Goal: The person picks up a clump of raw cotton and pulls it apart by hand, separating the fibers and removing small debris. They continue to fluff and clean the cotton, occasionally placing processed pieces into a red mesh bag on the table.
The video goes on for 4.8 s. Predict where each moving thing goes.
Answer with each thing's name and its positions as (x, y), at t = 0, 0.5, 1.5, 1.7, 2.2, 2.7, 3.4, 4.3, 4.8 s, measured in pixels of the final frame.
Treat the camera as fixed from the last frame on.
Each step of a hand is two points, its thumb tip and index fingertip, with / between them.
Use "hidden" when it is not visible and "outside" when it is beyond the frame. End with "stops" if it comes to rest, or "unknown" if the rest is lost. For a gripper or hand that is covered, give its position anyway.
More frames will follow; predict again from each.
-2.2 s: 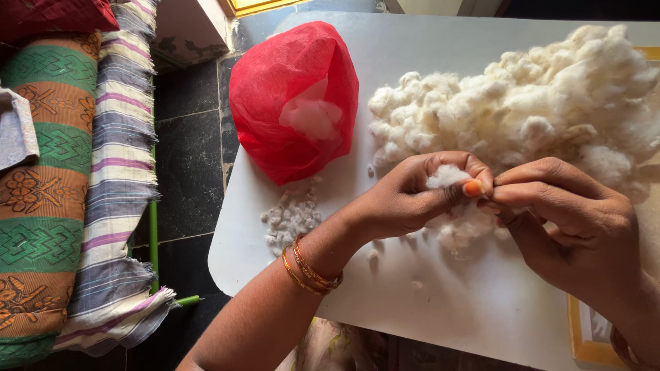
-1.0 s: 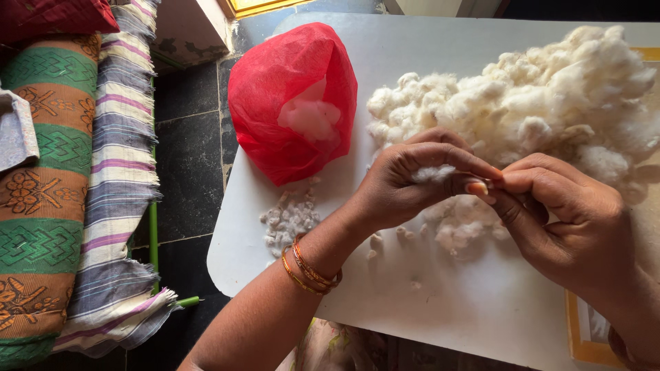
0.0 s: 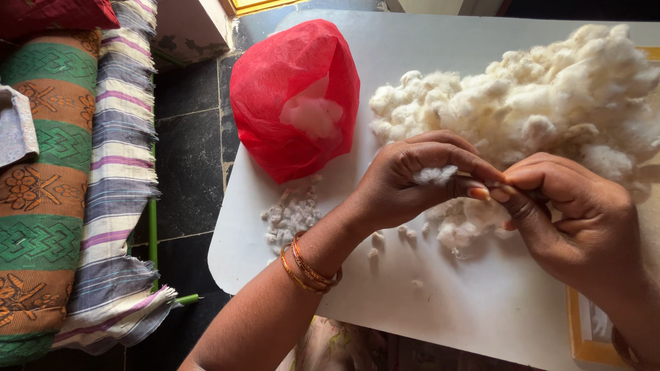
small wad of cleaned white cotton: (435, 175) (440, 176) (426, 155) (425, 161) (436, 169) (439, 173) (429, 159) (432, 159) (434, 162)
raw cotton tuft: hidden hidden (478, 219) (494, 202) (506, 192) (510, 179) (503, 154) (501, 147) (493, 150)
left hand: (477, 193)/(490, 174) (481, 189)/(477, 186) (466, 163)/(470, 163) (470, 184)/(466, 178) (477, 199)/(476, 183) (477, 200)/(482, 178) (470, 176)/(469, 160) (478, 177)/(471, 166) (479, 179)/(474, 166)
right hand: (500, 197)/(493, 187) (500, 199)/(490, 192) (509, 208)/(502, 198) (518, 194)/(517, 186) (524, 180)/(522, 174) (545, 173)/(543, 151) (520, 187)/(515, 177) (516, 180)/(528, 168) (501, 185)/(507, 166)

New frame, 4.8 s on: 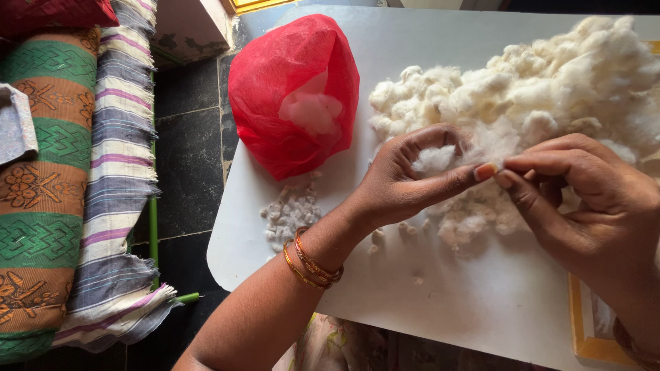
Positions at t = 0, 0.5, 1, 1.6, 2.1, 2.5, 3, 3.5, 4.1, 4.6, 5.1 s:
small wad of cleaned white cotton: (434, 160) (430, 153) (438, 163) (438, 162) (438, 161) (444, 163) (438, 159) (421, 156) (439, 166) (440, 162) (446, 168)
raw cotton tuft: (493, 147) (498, 145) (500, 151) (505, 150) (507, 151) (506, 150) (507, 151) (533, 151) (518, 164) (513, 154) (511, 160)
left hand: (479, 176)/(474, 163) (470, 165)/(465, 159) (479, 189)/(471, 160) (482, 177)/(474, 161) (480, 174)/(473, 162) (482, 177)/(481, 164) (479, 174)/(477, 164) (473, 177)/(471, 166) (485, 182)/(481, 174) (481, 175)/(478, 172) (482, 185)/(481, 167)
right hand: (502, 183)/(507, 164) (532, 177)/(548, 168) (512, 180)/(520, 168) (525, 176)/(524, 159) (520, 185)/(511, 158) (511, 180)/(508, 163) (519, 184)/(505, 170) (535, 183)/(541, 176) (509, 190)/(503, 179) (519, 182)/(521, 158) (503, 182)/(500, 166)

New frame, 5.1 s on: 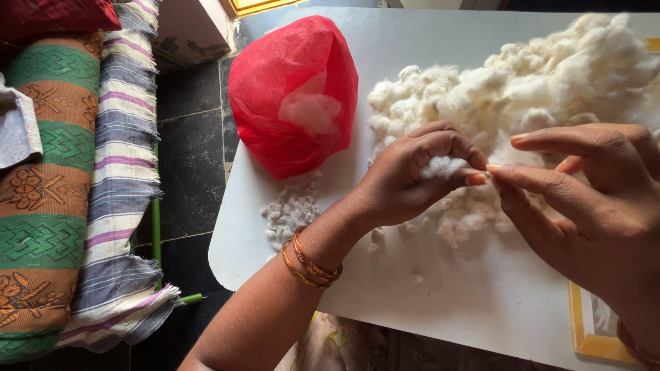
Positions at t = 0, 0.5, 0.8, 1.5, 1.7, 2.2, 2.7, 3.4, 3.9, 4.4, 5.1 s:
raw cotton tuft: (507, 158) (500, 161) (497, 166) (501, 176) (492, 172) (484, 169) (488, 174) (494, 174) (488, 171) (490, 173) (492, 173)
right hand: (500, 180)/(497, 164) (498, 183)/(510, 170) (497, 185)/(514, 173) (491, 195)/(500, 159) (498, 185)/(497, 166) (501, 188)/(502, 169) (499, 189)/(494, 177) (498, 196)/(504, 170) (498, 187)/(502, 170) (498, 190)/(504, 173) (506, 187)/(505, 177)

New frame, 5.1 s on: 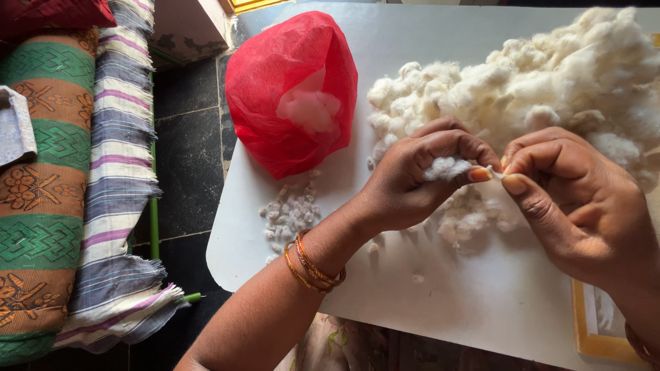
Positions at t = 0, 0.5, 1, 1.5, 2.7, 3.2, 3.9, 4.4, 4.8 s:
small wad of cleaned white cotton: (447, 168) (440, 165) (445, 165) (448, 166) (440, 161) (417, 141) (439, 162) (429, 158) (427, 154)
raw cotton tuft: (496, 173) (511, 179) (503, 173) (498, 172) (500, 172) hidden hidden hidden hidden
raw cotton tuft: hidden hidden hidden hidden hidden (482, 217) (506, 172) (508, 166) (502, 164)
left hand: (486, 179)/(485, 167) (483, 178)/(486, 170) (486, 175)/(486, 170) (487, 175)/(484, 172) (480, 175)/(484, 172) (461, 145)/(465, 142) (487, 197)/(479, 167) (477, 179)/(478, 156) (475, 173)/(476, 152)
right hand: (510, 187)/(509, 176) (497, 199)/(499, 166) (498, 188)/(493, 178) (503, 188)/(502, 174) (497, 192)/(492, 176) (498, 208)/(499, 196) (529, 172)/(528, 162) (537, 179)/(538, 132) (529, 162)/(529, 157)

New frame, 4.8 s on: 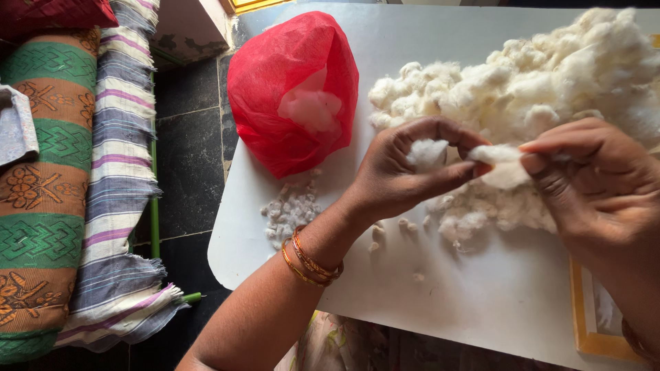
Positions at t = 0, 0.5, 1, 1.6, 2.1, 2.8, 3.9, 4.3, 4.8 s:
small wad of cleaned white cotton: (427, 154) (427, 154) (436, 159) (436, 160) (440, 159) (436, 154) (435, 152) (435, 153) (429, 145)
left hand: (475, 172)/(476, 151) (476, 172)/(470, 150) (478, 175)/(471, 162) (476, 174)/(471, 156) (482, 166)/(473, 155) (478, 159)/(474, 147) (479, 156)/(477, 153) (479, 160)/(481, 150) (474, 148)/(472, 142)
right hand: (529, 161)/(529, 156) (526, 176)/(526, 152) (533, 160)/(532, 153) (509, 182)/(517, 165) (519, 180)/(517, 176) (516, 185)/(520, 136) (526, 170)/(519, 163) (514, 180)/(509, 153) (519, 174)/(513, 163)

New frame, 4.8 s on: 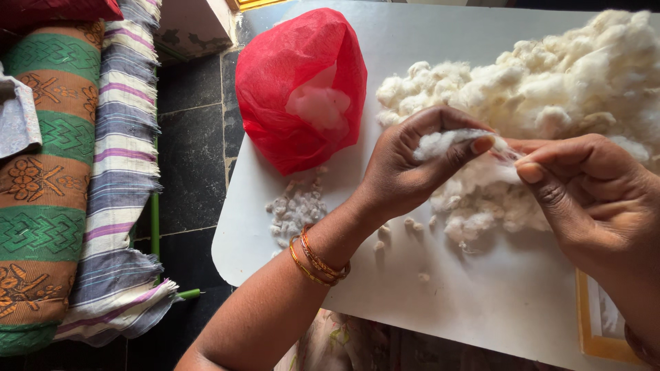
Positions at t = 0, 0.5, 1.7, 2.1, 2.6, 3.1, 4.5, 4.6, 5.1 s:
small wad of cleaned white cotton: (435, 145) (440, 156) (451, 166) (453, 164) (441, 154) (438, 148) (452, 164) stops
raw cotton tuft: (499, 160) (499, 150) (513, 163) (510, 166) (515, 166) (500, 160) (509, 165) (507, 169) (506, 172)
left hand: (481, 149)/(479, 142) (488, 166)/(479, 155) (498, 178)/(501, 158) (497, 173)/(492, 159) (489, 165)/(481, 155) (485, 154)/(477, 150) (500, 176)/(505, 158) (499, 175)/(499, 160) (495, 174)/(492, 170)
right hand: (526, 175)/(520, 164) (521, 178)/(511, 167) (524, 174)/(528, 164) (523, 183)/(522, 172) (517, 183)/(516, 158) (530, 183)/(523, 177) (518, 177)/(512, 168) (517, 178)/(509, 172) (516, 182)/(514, 174)

